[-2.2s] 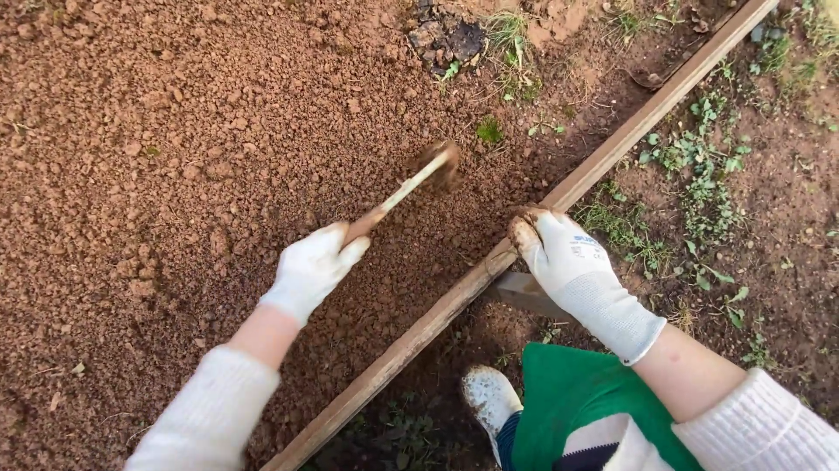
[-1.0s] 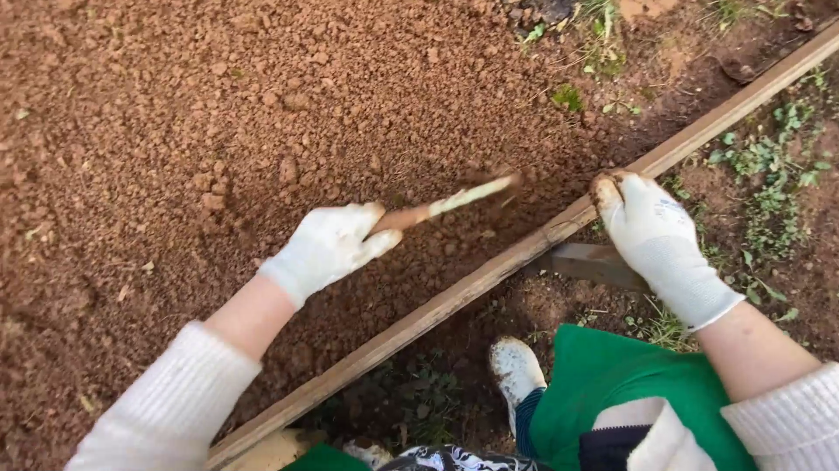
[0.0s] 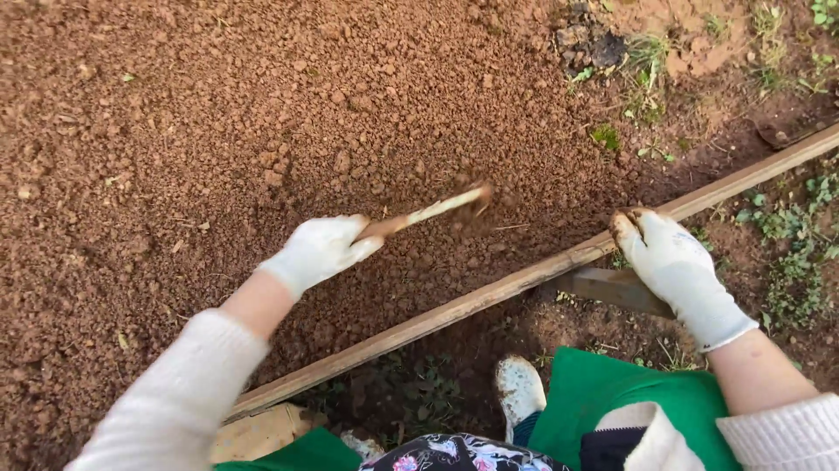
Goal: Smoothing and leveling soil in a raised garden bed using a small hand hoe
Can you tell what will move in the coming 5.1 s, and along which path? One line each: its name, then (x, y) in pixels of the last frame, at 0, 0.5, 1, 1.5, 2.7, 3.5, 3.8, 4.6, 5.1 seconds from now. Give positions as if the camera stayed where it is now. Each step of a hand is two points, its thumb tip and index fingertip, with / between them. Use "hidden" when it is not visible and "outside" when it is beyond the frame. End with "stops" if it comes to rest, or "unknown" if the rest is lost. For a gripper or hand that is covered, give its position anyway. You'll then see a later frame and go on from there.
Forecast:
small hand hoe with wooden handle: (413, 217) (405, 150) (252, 185) (205, 200) (33, 262) outside outside outside outside
left hand: (379, 242)/(361, 249) (382, 178)/(362, 187) (236, 252)/(217, 248) (191, 258)/(175, 263) (44, 317)/(42, 324) outside outside outside outside
right hand: (618, 217)/(634, 214) (614, 223)/(636, 221) (490, 227)/(494, 225) (474, 205)/(484, 194) (318, 302)/(324, 286) (204, 371)/(208, 352) outside (181, 306)/(182, 288) outside/(105, 465)

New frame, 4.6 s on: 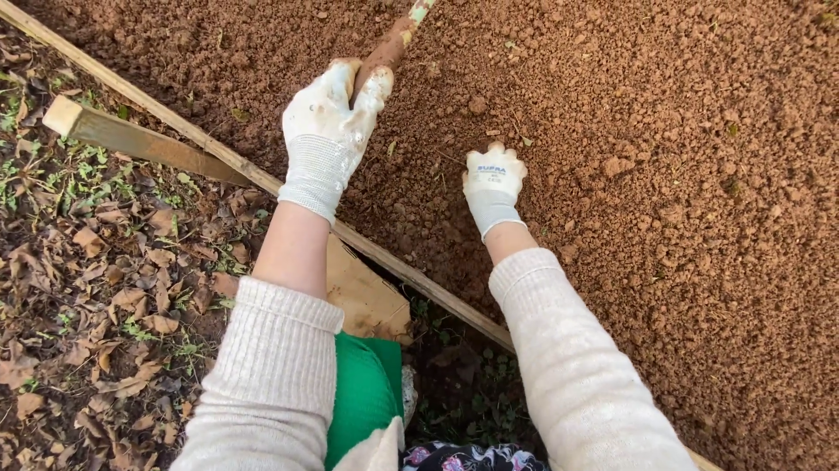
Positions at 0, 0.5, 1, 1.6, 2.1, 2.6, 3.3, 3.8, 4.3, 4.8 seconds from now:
small hand hoe with wooden handle: (410, 21) (409, 11) (408, 9) (517, 90) (562, 211) (418, 170) (407, 127) (568, 34) (419, 57) (565, 115)
left hand: (381, 70)/(369, 81) (378, 62)/(363, 82) (346, 57)/(346, 64) (387, 97)/(378, 90) (351, 144)/(321, 125) (345, 158)/(314, 140) (332, 152)/(301, 140) (336, 153)/(306, 150) (336, 150)/(306, 149) (339, 144)/(308, 144)
right hand: (464, 175)/(475, 165) (335, 209)/(345, 220) (337, 199)/(339, 192) (495, 121)/(498, 125) (573, 254)/(595, 256) (433, 209)/(447, 199) (409, 136)/(403, 165) (538, 71)/(540, 76) (436, 108)/(447, 84) (562, 162)/(584, 143)

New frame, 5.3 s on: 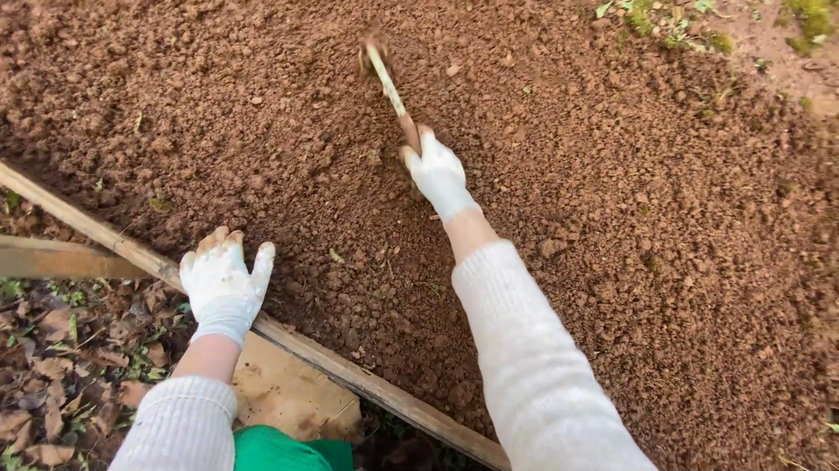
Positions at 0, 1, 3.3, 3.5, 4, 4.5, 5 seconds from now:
small hand hoe with wooden handle: (399, 107) (623, 178) (653, 315) (561, 262) (553, 253) (539, 264) (597, 303)
right hand: (404, 146)/(417, 132) (612, 218)/(621, 217) (613, 341)/(631, 340) (544, 314)/(559, 304) (544, 303)/(554, 280) (558, 313)/(553, 291) (632, 361)/(629, 334)

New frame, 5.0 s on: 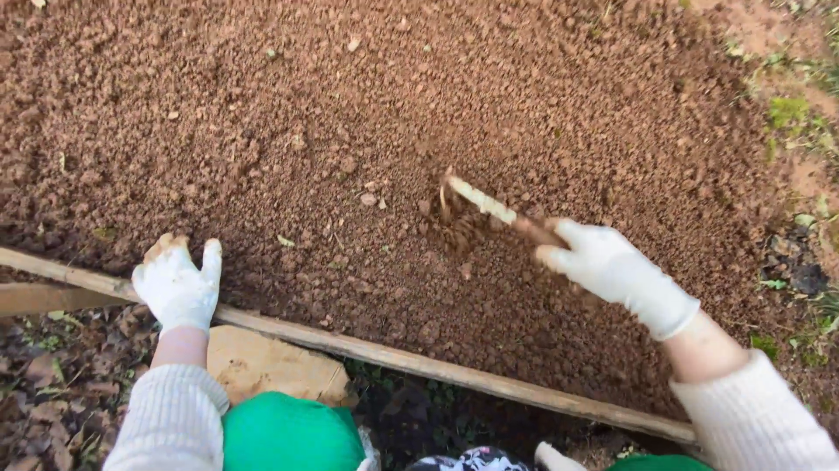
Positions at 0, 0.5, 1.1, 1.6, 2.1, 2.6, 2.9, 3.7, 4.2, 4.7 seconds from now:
small hand hoe with wooden handle: (506, 216) (488, 242) (293, 162) (395, 213) (678, 296) (702, 334) (755, 335) (622, 247) (583, 153) (645, 154)
left hand: (213, 241)/(188, 249) (209, 242)/(181, 240) (210, 243)/(182, 247) (210, 240)/(184, 253) (214, 242)/(184, 248) (257, 261)/(220, 271) (252, 262)/(215, 258) (256, 262)/(218, 265) (249, 260)/(211, 260) (245, 263)/(209, 258)
right hand: (540, 255)/(540, 236) (518, 277)/(519, 264) (309, 197)/(323, 176) (431, 241)/(427, 207) (742, 337)/(736, 295) (765, 379)/(747, 341) (801, 388)/(803, 347) (672, 281)/(662, 249) (595, 196)/(603, 174) (633, 196)/(632, 178)

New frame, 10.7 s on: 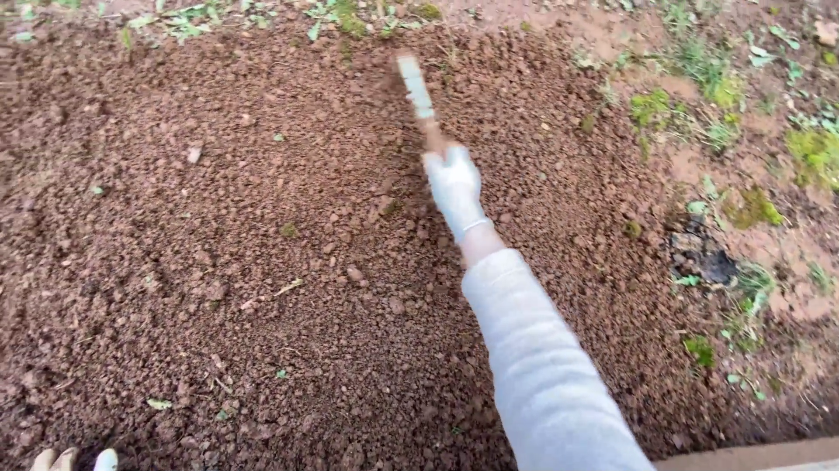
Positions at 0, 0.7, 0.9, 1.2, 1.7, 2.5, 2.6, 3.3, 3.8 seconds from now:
small hand hoe with wooden handle: (425, 114) (209, 140) (109, 226) (176, 156) outside outside outside outside outside
left hand: (97, 450)/(61, 442) (106, 464)/outside (104, 468)/outside (101, 470)/outside outside outside outside outside outside
right hand: (431, 153)/(447, 150) (224, 183)/(240, 177) (150, 262)/(167, 243) (169, 206)/(202, 187) (20, 320)/(49, 288) outside/(26, 327) outside/(25, 329) (10, 356)/(51, 321) outside/(40, 397)

